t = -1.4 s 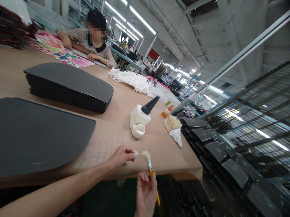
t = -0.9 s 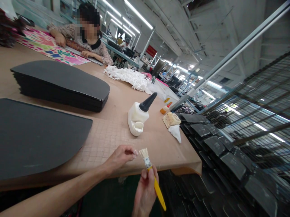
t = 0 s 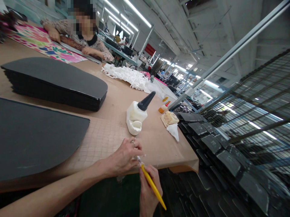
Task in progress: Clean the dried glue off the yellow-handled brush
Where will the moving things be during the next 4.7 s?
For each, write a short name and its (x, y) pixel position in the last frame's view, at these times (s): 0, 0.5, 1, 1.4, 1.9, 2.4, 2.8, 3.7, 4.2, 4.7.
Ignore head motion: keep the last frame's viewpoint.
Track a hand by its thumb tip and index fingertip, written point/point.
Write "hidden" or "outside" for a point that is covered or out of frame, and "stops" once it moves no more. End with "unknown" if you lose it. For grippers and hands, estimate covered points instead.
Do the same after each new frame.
yellow-handled brush: (148, 177) (150, 175) (156, 173) (154, 176) (148, 181) (156, 177) (154, 178) (153, 177) (156, 180) (152, 179)
clump of dried white glue: (137, 152) (141, 152) (145, 152) (146, 150) hidden hidden hidden (140, 146) hidden hidden
left hand: (139, 162)/(143, 160) (143, 165)/(140, 165) (144, 153)/(144, 158) (142, 156)/(146, 157) (137, 154)/(139, 157) (136, 151)/(136, 156) (140, 157)/(140, 160) (136, 151)/(139, 152) (140, 163)/(140, 165) (136, 162)/(139, 163)
right hand: (141, 172)/(144, 170) (143, 172)/(144, 170) (152, 170)/(152, 166) (150, 174)/(150, 169) (146, 178)/(146, 171) (153, 176)/(154, 172) (150, 174)/(151, 172) (149, 176)/(150, 176) (153, 176)/(152, 176) (148, 176)/(147, 176)

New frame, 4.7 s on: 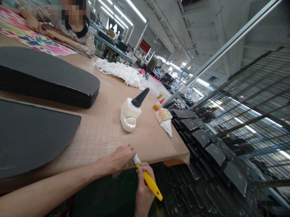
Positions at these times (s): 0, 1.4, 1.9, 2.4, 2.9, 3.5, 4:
yellow-handled brush: (145, 174) (153, 175) (148, 177) (156, 173) (152, 174) (147, 173) (143, 178)
left hand: (129, 158)/(132, 159) (137, 148)/(139, 150) (139, 158)/(139, 161) (135, 151)/(139, 152) (139, 155)/(141, 157) (136, 156)/(137, 158) (136, 157)/(137, 159)
right hand: (141, 171)/(140, 171) (153, 173)/(153, 171) (144, 173)/(144, 172) (156, 172)/(157, 170) (150, 170)/(151, 169) (144, 169)/(145, 169) (140, 174)/(141, 172)

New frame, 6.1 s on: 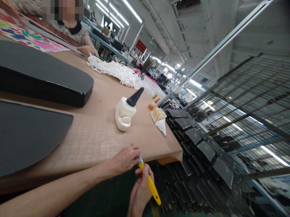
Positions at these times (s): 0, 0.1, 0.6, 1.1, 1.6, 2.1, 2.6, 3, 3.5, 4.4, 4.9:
yellow-handled brush: (146, 175) (146, 175) (147, 174) (145, 174) (141, 173) (143, 173) (143, 172) (142, 175) (143, 174) (140, 176) (141, 177)
left hand: (138, 158)/(138, 161) (137, 158)/(138, 160) (132, 152)/(134, 155) (133, 154)/(135, 157) (132, 154)/(133, 156) (130, 148)/(130, 150) (132, 153)/(134, 156) (129, 150)/(130, 153) (133, 152)/(133, 155) (134, 153)/(134, 156) (135, 154)/(134, 158)
right hand: (148, 168)/(146, 167) (147, 169)/(144, 168) (150, 168)/(148, 166) (146, 168)/(143, 167) (141, 167)/(135, 169) (143, 168)/(138, 169) (144, 167)/(140, 165) (142, 168)/(137, 171) (142, 167)/(136, 171) (138, 170)/(135, 170) (140, 171)/(136, 170)

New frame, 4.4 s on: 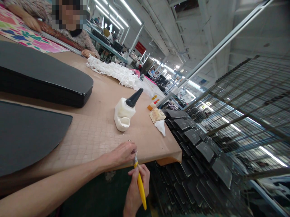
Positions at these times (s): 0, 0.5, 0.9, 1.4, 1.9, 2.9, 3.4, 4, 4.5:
yellow-handled brush: (139, 177) (140, 177) (146, 181) (147, 173) (142, 170) (142, 174) (141, 173) (139, 175) (139, 176)
left hand: (133, 153)/(133, 157) (135, 154)/(133, 158) (127, 150)/(130, 152) (137, 161)/(137, 164) (137, 158)/(134, 162) (135, 155)/(134, 161) (129, 152)/(131, 153) (130, 154)/(131, 157) (132, 157)/(132, 158)
right hand: (137, 170)/(134, 170) (139, 171)/(135, 171) (145, 174)/(143, 174) (151, 168)/(148, 164) (143, 164)/(144, 161) (140, 166)/(142, 164) (139, 166)/(140, 163) (137, 167)/(138, 165) (136, 171)/(139, 168)

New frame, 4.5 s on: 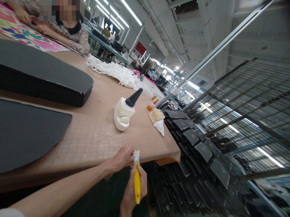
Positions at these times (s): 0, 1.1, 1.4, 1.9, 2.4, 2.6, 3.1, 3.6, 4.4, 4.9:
yellow-handled brush: (137, 175) (143, 172) (141, 171) (140, 171) (136, 168) (138, 171) (144, 171) (137, 172) (144, 176) (145, 171)
clump of dried white glue: hidden hidden hidden (133, 150) (132, 152) (129, 149) (133, 152) (131, 154) (129, 148) (127, 145)
left hand: (130, 156)/(130, 157) (137, 159)/(135, 162) (136, 158)/(136, 159) (134, 153)/(133, 153) (134, 152)/(131, 153) (132, 148)/(130, 147) (132, 154)/(132, 156) (134, 155)/(130, 159) (130, 148)/(128, 151) (128, 143)/(128, 147)
right hand: (134, 169)/(137, 167) (143, 163)/(142, 163) (141, 163)/(141, 163) (139, 163)/(139, 162) (135, 164)/(137, 159) (136, 166)/(137, 160) (144, 167)/(144, 165) (136, 167)/(136, 165) (142, 175)/(144, 175) (148, 172)/(145, 171)

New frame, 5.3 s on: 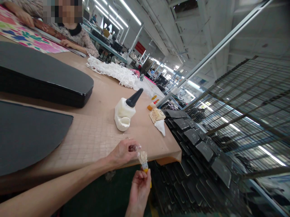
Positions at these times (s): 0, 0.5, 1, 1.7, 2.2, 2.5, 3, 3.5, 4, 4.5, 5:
yellow-handled brush: (146, 170) (149, 172) (149, 174) (149, 176) (149, 175) (151, 176) (148, 171) (149, 172) (150, 173) (150, 168) (148, 169)
clump of dried white glue: (138, 148) (138, 154) (136, 154) (135, 153) (135, 154) (134, 155) (137, 148) (134, 154) (136, 149) (135, 171) hidden
left hand: (137, 153)/(138, 154) (137, 160)/(138, 161) (130, 153)/(132, 155) (135, 158)/(134, 160) (136, 156)/(133, 161) (132, 155)/(131, 160) (138, 149)/(131, 158) (136, 157)/(131, 162) (135, 156)/(136, 155) (134, 169)/(134, 164) (132, 167)/(133, 166)
right hand: (150, 171)/(146, 174) (151, 171)/(147, 174) (152, 173)/(151, 172) (148, 172)/(149, 172) (150, 172)/(149, 172) (151, 172)/(151, 173) (153, 168)/(150, 170) (150, 169)/(149, 167) (149, 167)/(147, 167) (149, 162)/(146, 165) (150, 162)/(146, 166)

